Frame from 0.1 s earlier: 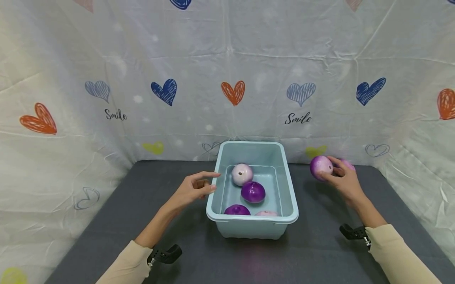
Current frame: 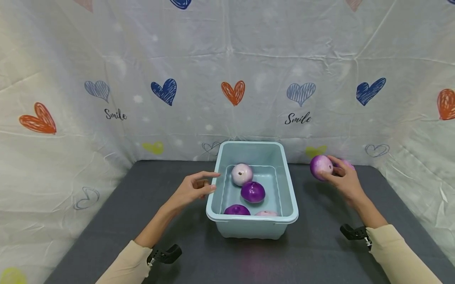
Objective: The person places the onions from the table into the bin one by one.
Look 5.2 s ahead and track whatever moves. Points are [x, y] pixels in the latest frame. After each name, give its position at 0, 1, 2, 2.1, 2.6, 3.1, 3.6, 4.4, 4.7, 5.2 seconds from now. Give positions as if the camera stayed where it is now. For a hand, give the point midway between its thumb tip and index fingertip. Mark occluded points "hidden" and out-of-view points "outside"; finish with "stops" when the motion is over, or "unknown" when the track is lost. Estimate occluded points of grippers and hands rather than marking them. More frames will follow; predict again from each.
pale purple onion: [321, 167] [312, 158] [286, 159] [281, 160] [279, 162] [267, 198] stops
right hand: [307, 163] [299, 154] [272, 156] [268, 157] [268, 157] [293, 162] [323, 168] stops

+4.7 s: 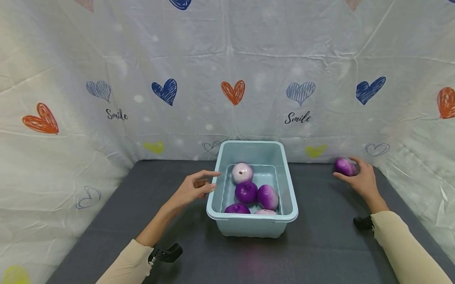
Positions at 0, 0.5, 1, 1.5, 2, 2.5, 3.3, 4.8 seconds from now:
purple onion: [346, 167] [345, 167] [345, 167] [346, 168] [346, 169] [341, 170] [327, 164] [276, 155]
right hand: [325, 164] [326, 165] [324, 163] [325, 165] [329, 165] [325, 165] [311, 159] [262, 153]

